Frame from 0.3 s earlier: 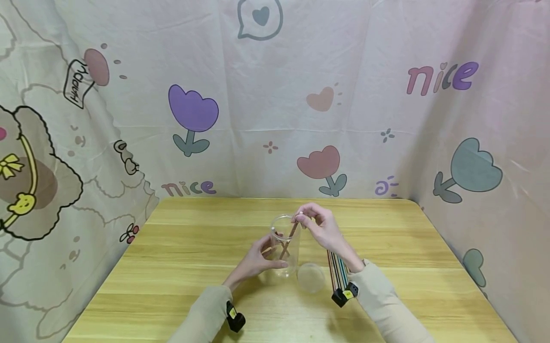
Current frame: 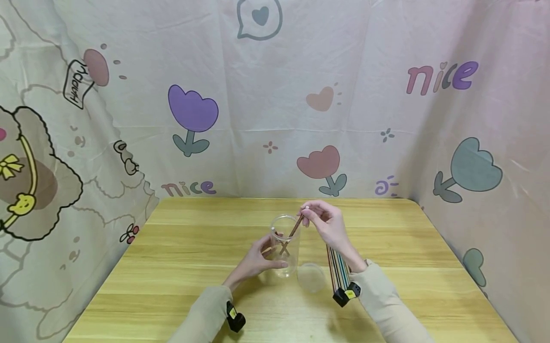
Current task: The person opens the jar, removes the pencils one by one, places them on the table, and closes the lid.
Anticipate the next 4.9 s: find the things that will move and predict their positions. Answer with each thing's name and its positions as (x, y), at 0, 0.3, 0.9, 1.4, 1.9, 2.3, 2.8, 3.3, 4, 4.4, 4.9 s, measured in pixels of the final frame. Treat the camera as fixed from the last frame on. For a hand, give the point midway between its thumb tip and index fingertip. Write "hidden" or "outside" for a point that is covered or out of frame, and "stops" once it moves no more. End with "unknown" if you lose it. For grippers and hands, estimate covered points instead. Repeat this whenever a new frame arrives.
red pencil: (292, 233) (296, 230) (311, 215) (334, 204) (350, 209) (360, 218) (364, 229) (363, 237) (360, 247) (359, 253) (358, 257)
right hand: (294, 213) (300, 210) (331, 192) (361, 181) (369, 183) (371, 186) (363, 195) (356, 204) (350, 215) (348, 221) (344, 224)

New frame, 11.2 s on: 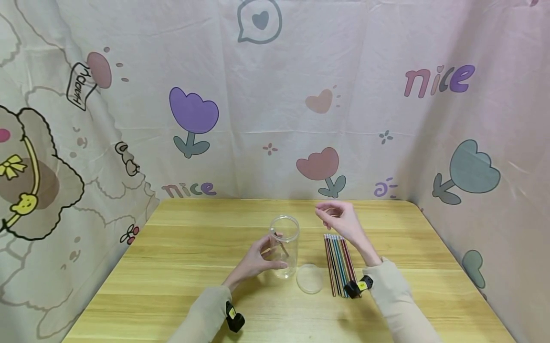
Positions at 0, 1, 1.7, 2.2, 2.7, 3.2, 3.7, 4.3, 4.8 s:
red pencil: (282, 245) (282, 245) (281, 245) (282, 245) (279, 245) (278, 239) (280, 234) (287, 224) (297, 214)
right hand: (308, 212) (274, 228) (265, 235) (265, 235) (267, 233) (273, 225) (281, 218) (297, 203) (314, 193)

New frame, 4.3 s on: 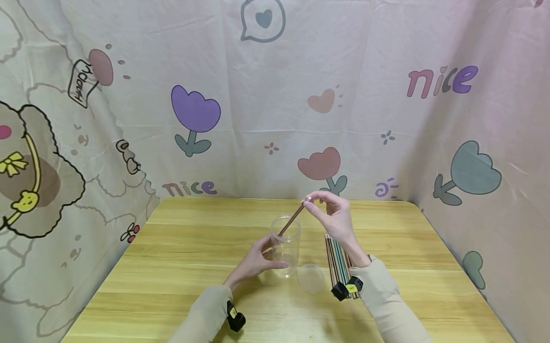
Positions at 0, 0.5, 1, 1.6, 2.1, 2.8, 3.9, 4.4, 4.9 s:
red pencil: (289, 224) (299, 214) (315, 205) (332, 204) (351, 210) (363, 226) (364, 248) (362, 257) (360, 261)
right hand: (299, 203) (316, 193) (337, 183) (355, 179) (368, 180) (367, 193) (357, 217) (350, 224) (347, 230)

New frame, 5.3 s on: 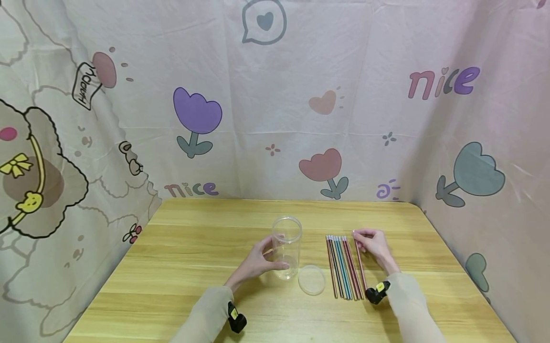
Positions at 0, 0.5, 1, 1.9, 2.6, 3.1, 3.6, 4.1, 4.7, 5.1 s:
right hand: (347, 236) (345, 238) (343, 240) (343, 241) (344, 240) (336, 238) (316, 257) (305, 279) (304, 286) (304, 284)

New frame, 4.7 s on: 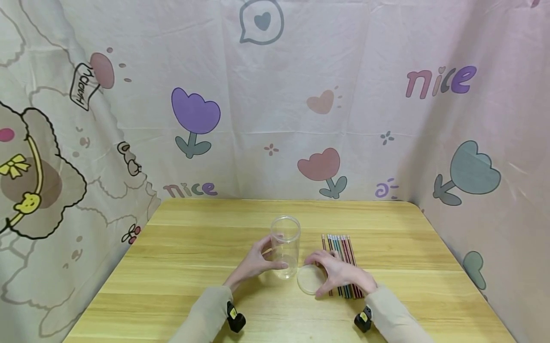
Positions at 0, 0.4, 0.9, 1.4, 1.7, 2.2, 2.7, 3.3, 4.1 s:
round translucent jar lid: (310, 279) (311, 278) (312, 269) (314, 253) (316, 242) (317, 225) (314, 217) (297, 221) (287, 226)
right hand: (303, 285) (302, 283) (304, 274) (307, 257) (308, 245) (310, 227) (306, 219) (289, 223) (279, 227)

